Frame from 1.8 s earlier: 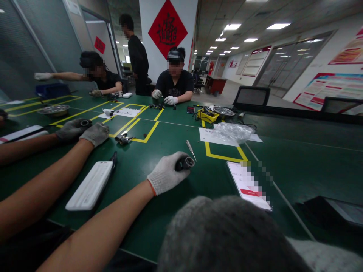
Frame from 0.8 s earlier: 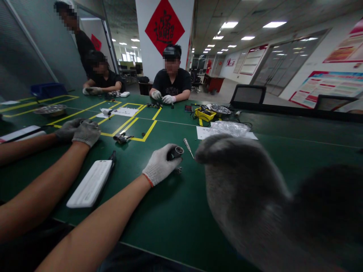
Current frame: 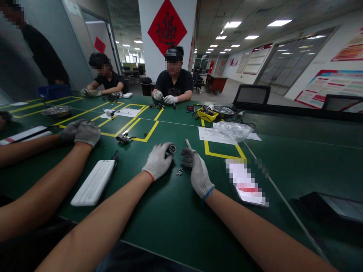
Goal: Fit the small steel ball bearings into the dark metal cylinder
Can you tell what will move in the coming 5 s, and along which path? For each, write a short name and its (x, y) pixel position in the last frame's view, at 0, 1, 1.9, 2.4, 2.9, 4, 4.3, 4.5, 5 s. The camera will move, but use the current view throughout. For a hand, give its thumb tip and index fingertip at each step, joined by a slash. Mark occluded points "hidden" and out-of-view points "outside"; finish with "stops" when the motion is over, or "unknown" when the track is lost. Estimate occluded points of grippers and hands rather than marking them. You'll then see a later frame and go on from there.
dark metal cylinder: (171, 150) (169, 131) (171, 119) (172, 115) (171, 117) (171, 117) (171, 117) (171, 117) hidden
dark metal cylinder: (125, 140) (125, 140) (125, 140) (125, 140) (125, 140) hidden hidden (182, 159) (189, 152)
left hand: (170, 154)/(172, 146) (167, 136)/(168, 132) (167, 124)/(168, 121) (171, 124)/(169, 122) (171, 128)/(169, 128) (137, 143)/(134, 140) (152, 139)/(150, 135) (177, 150)/(177, 146) (173, 156)/(176, 156)
right hand: (195, 148)/(182, 151) (195, 153)/(186, 154) (188, 157)/(181, 155) (186, 156)/(181, 155) (185, 153)/(179, 156) (186, 152)/(180, 156) (182, 155)/(180, 150) (177, 161)/(179, 145) (183, 153)/(185, 147)

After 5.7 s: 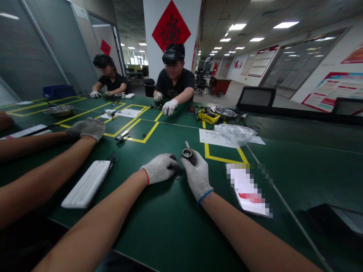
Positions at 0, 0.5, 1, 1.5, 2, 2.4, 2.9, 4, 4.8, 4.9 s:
dark metal cylinder: (188, 156) (188, 157) (188, 157) (186, 158) (185, 160) (185, 161) stops
left hand: (176, 171)/(180, 173) (173, 171)/(181, 172) (175, 160)/(177, 160) (180, 156)/(183, 155) (181, 159)/(182, 158) (181, 158)/(181, 157) (181, 157)/(177, 153) stops
right hand: (181, 157)/(182, 151) (183, 160)/(182, 151) (183, 159)/(182, 152) (182, 162)/(180, 153) (179, 164)/(176, 155) stops

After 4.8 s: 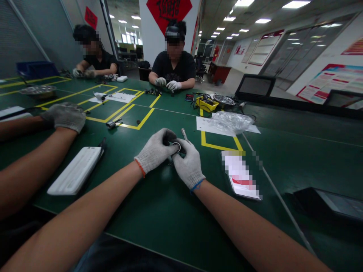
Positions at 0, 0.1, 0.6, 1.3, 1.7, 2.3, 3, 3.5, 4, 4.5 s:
dark metal cylinder: (178, 147) (178, 147) (178, 147) (183, 143) (184, 142) (182, 142) (186, 140) (185, 141) (184, 143) (185, 146)
left hand: (176, 146)/(175, 140) (176, 146)/(174, 140) (176, 145)/(175, 139) (168, 148)/(174, 143) (175, 161)/(175, 159) (175, 160)/(175, 161) (171, 152)/(171, 150) (173, 156)/(172, 154) (172, 146)/(172, 146) (173, 144)/(176, 142)
right hand: (174, 152)/(169, 142) (174, 152)/(170, 142) (174, 151)/(169, 143) (179, 148)/(177, 139) (179, 146)/(179, 137) (177, 147)/(178, 136) (177, 141)/(181, 133) (176, 142)/(180, 134) (176, 143)/(181, 140) (175, 145)/(179, 148)

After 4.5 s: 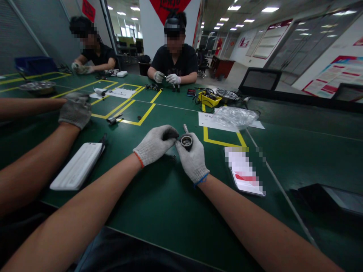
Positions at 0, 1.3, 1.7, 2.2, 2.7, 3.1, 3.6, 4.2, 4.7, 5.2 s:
dark metal cylinder: (187, 142) (184, 149) (182, 147) (181, 150) (182, 150) (185, 146) (182, 144) (182, 146) stops
left hand: (175, 140)/(177, 138) (182, 150)/(183, 151) (181, 148)/(180, 147) (183, 152)/(177, 142) (184, 152)/(178, 143) (167, 149)/(173, 145) (169, 157)/(168, 154) (173, 135)/(171, 132) (178, 138)/(179, 134) (184, 147)/(184, 146)
right hand: (177, 141)/(181, 144) (173, 151)/(176, 152) (173, 149)/(175, 149) (170, 152)/(175, 153) (170, 154)/(174, 152) (174, 148)/(178, 148) (170, 143)/(177, 146) (170, 146)/(175, 147) (172, 146)/(176, 147) (172, 149)/(175, 149)

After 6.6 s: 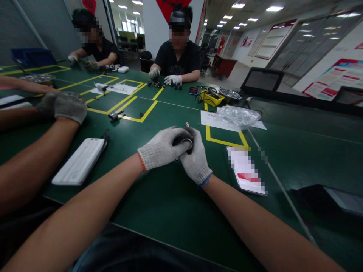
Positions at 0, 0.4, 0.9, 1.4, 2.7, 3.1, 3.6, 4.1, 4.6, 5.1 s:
dark metal cylinder: (187, 144) (183, 139) (167, 128) (166, 129) (177, 131) (179, 133) stops
left hand: (188, 144)/(189, 142) (189, 146)/(189, 139) (175, 131)/(169, 129) (174, 133)/(169, 130) (184, 136)/(184, 122) (186, 137)/(187, 127) (186, 136)/(186, 129) stops
right hand: (177, 145)/(182, 130) (176, 147)/(187, 124) (182, 140)/(185, 130) (182, 138)/(182, 133) (171, 143)/(171, 147) (172, 146)/(171, 148) (171, 146)/(169, 145) (173, 146)/(170, 143) stops

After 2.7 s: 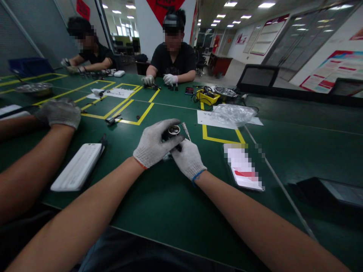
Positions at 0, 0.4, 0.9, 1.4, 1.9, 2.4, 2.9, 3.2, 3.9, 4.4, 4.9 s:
dark metal cylinder: (172, 132) (175, 133) (174, 133) (176, 133) (176, 133) (177, 134) (175, 133) (175, 133) (179, 134) stops
left hand: (179, 136)/(180, 123) (182, 138)/(182, 127) (182, 137)/(182, 130) (182, 137)/(184, 130) (182, 138)/(183, 131) (183, 138)/(183, 132) (180, 137)/(180, 129) (180, 136)/(180, 129) (184, 138)/(183, 131) stops

